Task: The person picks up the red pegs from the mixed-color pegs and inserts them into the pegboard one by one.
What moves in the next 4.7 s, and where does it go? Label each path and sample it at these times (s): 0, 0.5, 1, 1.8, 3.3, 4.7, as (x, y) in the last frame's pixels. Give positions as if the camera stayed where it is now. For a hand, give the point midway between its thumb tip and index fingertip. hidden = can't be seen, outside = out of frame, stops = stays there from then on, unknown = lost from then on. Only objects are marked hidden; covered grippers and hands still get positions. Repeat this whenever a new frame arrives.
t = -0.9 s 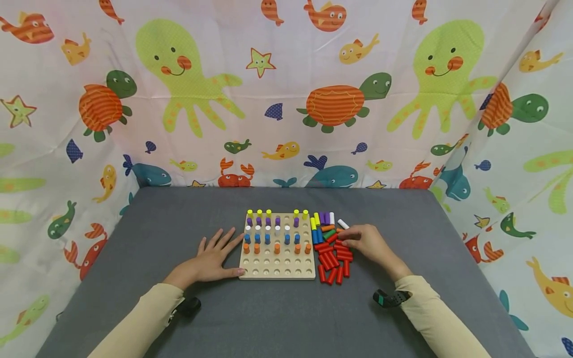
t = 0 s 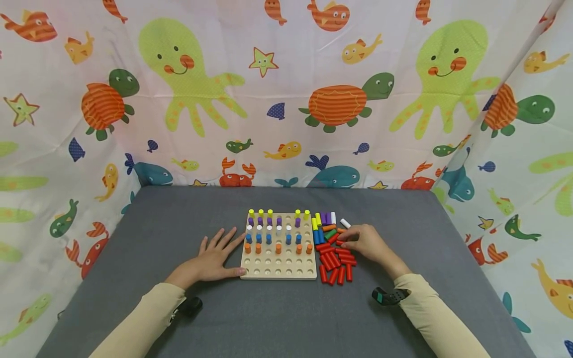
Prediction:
red wooden peg: (340, 243) (338, 237) (333, 235) (322, 230) (285, 237) (251, 253)
right hand: (341, 242) (338, 237) (333, 235) (322, 230) (286, 237) (252, 252)

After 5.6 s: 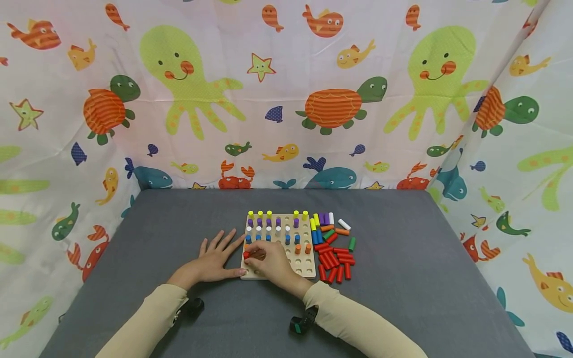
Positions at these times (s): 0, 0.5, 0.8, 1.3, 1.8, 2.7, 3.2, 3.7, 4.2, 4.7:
right hand: (248, 255) (247, 256) (247, 257) (248, 257) (248, 253) (277, 252) (316, 244) (334, 241) (340, 245) (337, 247)

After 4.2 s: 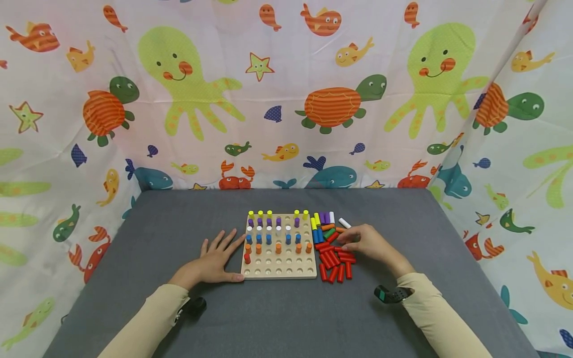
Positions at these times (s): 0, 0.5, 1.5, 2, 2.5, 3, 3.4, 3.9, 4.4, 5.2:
red wooden peg: (341, 249) (339, 250) (338, 249) (335, 243) (325, 246) (313, 253) (305, 256) (294, 256) (281, 256) (265, 253)
right hand: (341, 244) (338, 247) (337, 248) (336, 243) (325, 245) (315, 252) (307, 256) (296, 259) (283, 257) (265, 253)

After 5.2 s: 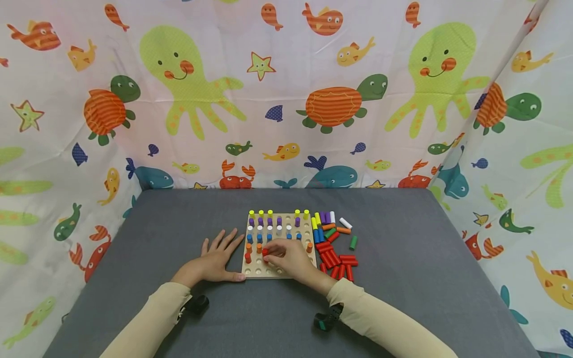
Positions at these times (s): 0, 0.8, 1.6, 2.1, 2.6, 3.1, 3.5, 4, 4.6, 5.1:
right hand: (266, 253) (260, 253) (259, 256) (259, 255) (260, 254) (275, 243) (296, 237) (328, 235) (344, 248) (345, 253)

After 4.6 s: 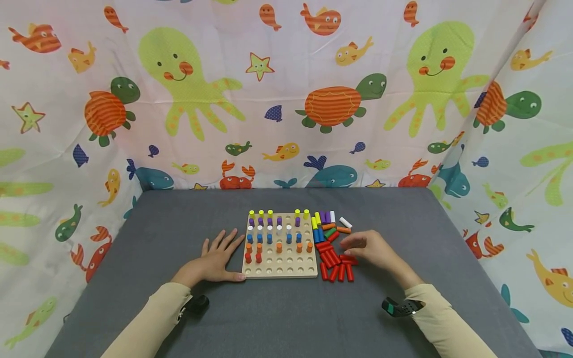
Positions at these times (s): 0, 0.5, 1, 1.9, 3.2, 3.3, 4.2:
red wooden peg: (346, 257) (346, 257) (344, 257) (341, 252) (307, 259) (303, 259) (281, 256)
right hand: (343, 248) (345, 253) (343, 255) (340, 252) (308, 261) (304, 261) (282, 257)

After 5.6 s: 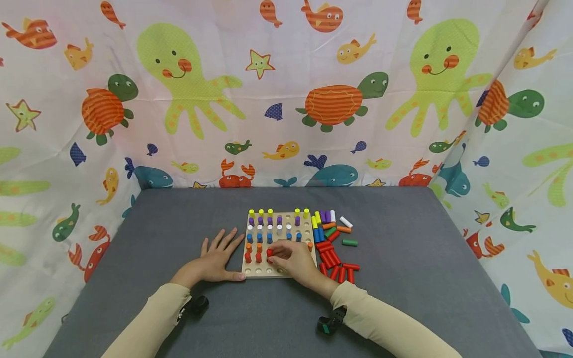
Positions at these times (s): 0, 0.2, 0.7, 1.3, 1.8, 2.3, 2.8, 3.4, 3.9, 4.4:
right hand: (271, 252) (271, 252) (270, 254) (270, 255) (271, 255) (271, 255) (279, 253) (302, 243) (330, 241) (336, 251)

